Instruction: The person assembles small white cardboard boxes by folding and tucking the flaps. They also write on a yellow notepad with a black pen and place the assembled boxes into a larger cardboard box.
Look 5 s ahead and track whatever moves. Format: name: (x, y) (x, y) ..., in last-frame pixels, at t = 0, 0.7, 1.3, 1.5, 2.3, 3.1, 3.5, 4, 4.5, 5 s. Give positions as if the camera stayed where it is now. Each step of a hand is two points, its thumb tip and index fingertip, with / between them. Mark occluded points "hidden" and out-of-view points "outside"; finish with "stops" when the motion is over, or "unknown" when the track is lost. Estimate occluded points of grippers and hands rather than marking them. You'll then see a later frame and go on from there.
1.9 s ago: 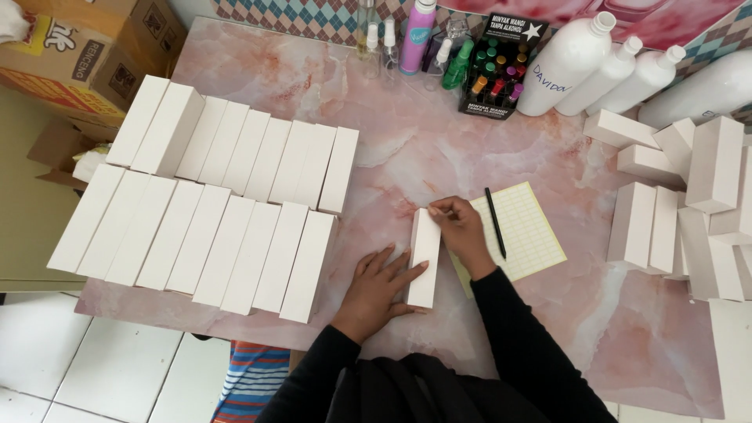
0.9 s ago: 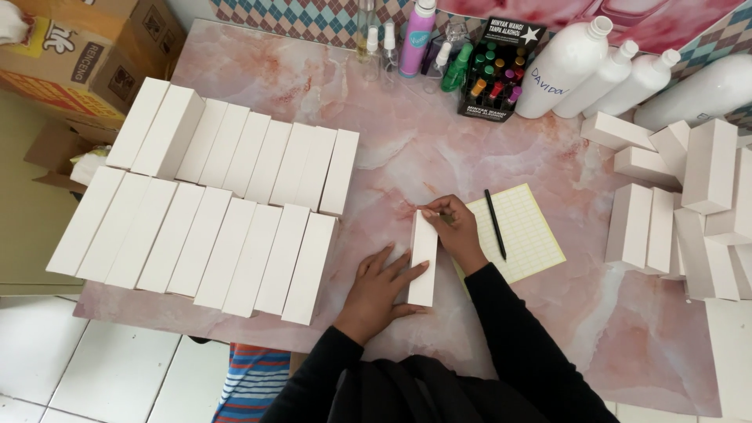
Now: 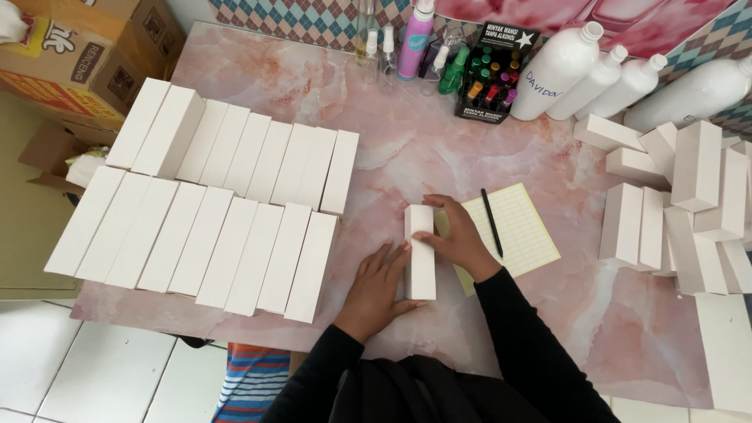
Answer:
left hand: (425, 305)/(410, 247) (424, 310)/(425, 263) (425, 308)/(416, 248) (424, 307)/(425, 257) (424, 303)/(410, 252) (423, 303)/(419, 255) (423, 302)/(410, 252) (423, 299)/(423, 258) (421, 296)/(415, 248) (425, 302)/(406, 244)
right hand: (415, 238)/(426, 198) (430, 207)/(436, 204) (415, 241)/(427, 207) (420, 218)/(432, 208) (416, 260)/(425, 204) (435, 204)/(430, 203) (411, 261)/(425, 200) (427, 207)/(427, 197) (431, 215)/(440, 185) (406, 252)/(416, 200)

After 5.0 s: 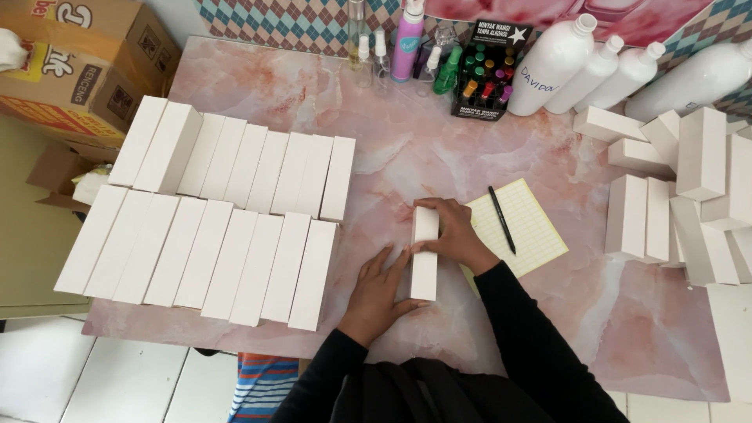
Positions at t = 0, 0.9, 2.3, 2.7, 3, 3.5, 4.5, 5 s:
small white cardboard box: (424, 253) (417, 285) (410, 231) (414, 232) (417, 234) (419, 250) (420, 263) (420, 263)
left hand: (427, 304)/(407, 247) (412, 286)/(419, 263) (418, 278)/(412, 244) (429, 278)/(411, 240) (430, 282)/(412, 243) (420, 283)/(402, 242) (419, 282)/(404, 248) (419, 284)/(407, 248)
right hand: (407, 255)/(415, 202) (427, 254)/(411, 252) (414, 292)/(410, 280) (426, 241)/(420, 226) (421, 212)/(428, 180) (422, 259)/(432, 234) (483, 234)/(482, 227) (481, 232)/(480, 226)

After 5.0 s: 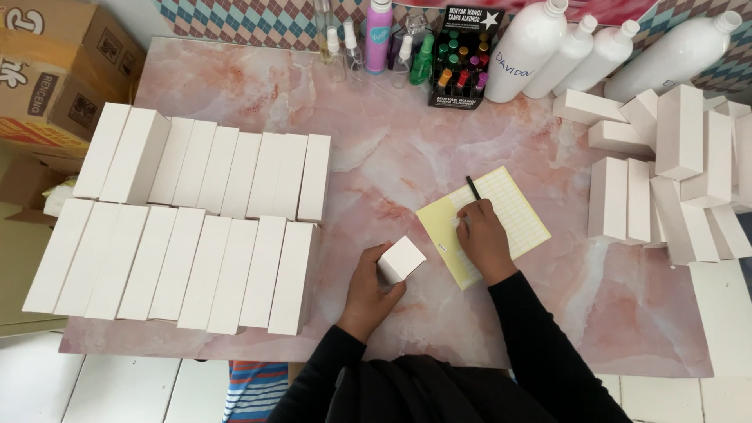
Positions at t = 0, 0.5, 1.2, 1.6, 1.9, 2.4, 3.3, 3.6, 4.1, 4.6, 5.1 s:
right hand: (463, 223)/(462, 218) (463, 224)/(464, 219) (463, 225)/(463, 216) (463, 223)/(463, 219) (464, 224)/(462, 220) (465, 223)/(462, 217) (464, 224)/(464, 219) (467, 222)/(466, 219) (445, 230)/(454, 217) (413, 254)/(416, 250) (408, 255)/(413, 251)

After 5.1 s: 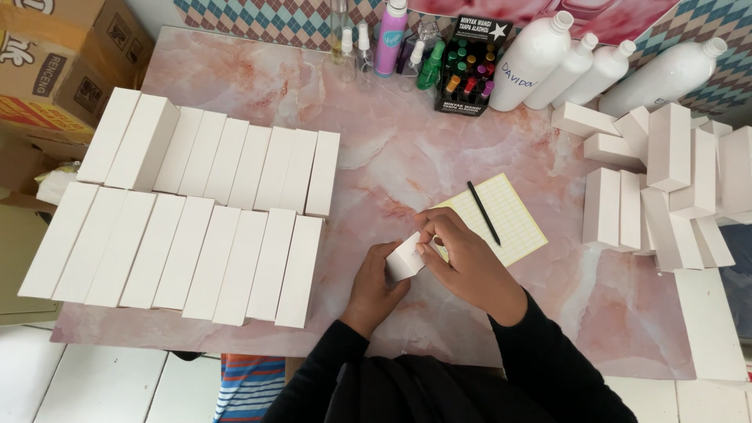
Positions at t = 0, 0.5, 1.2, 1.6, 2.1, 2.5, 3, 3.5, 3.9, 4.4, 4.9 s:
small white cardboard box: (405, 258) (406, 258) (409, 257) (408, 257) (393, 246) (411, 258) (421, 238) (416, 241) (416, 241) (426, 239) (423, 239)
left hand: (407, 276)/(399, 243) (407, 275)/(400, 244) (407, 275)/(399, 243) (407, 275)/(400, 244) (414, 275)/(402, 246) (403, 276)/(408, 247) (404, 271)/(367, 228) (401, 266)/(384, 252) (396, 268)/(393, 249) (424, 287)/(399, 246) (401, 274)/(420, 257)
right hand: (421, 249)/(426, 246) (421, 249)/(428, 246) (446, 248)/(424, 248) (453, 247)/(420, 247) (421, 271)/(420, 225) (418, 257)/(439, 194) (452, 238)/(464, 218) (426, 244)/(452, 201) (410, 248)/(461, 202) (443, 216)/(459, 205) (431, 227)/(453, 204)

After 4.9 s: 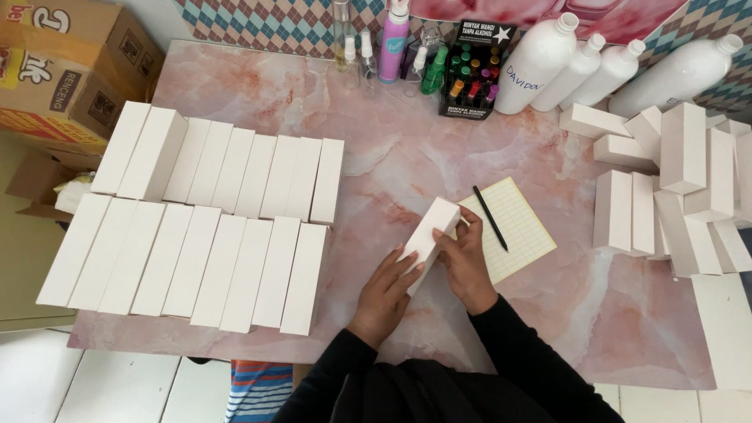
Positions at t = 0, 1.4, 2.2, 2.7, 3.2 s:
small white cardboard box: (428, 244) (408, 264) (202, 141) (167, 149) (166, 154)
left hand: (405, 281)/(424, 263) (383, 315)/(365, 299) (213, 184)/(193, 149) (189, 186)/(174, 169) (178, 197)/(169, 175)
right hand: (436, 233)/(458, 209) (437, 263)/(444, 224) (186, 156)/(215, 128) (145, 166)/(185, 152) (146, 185)/(176, 166)

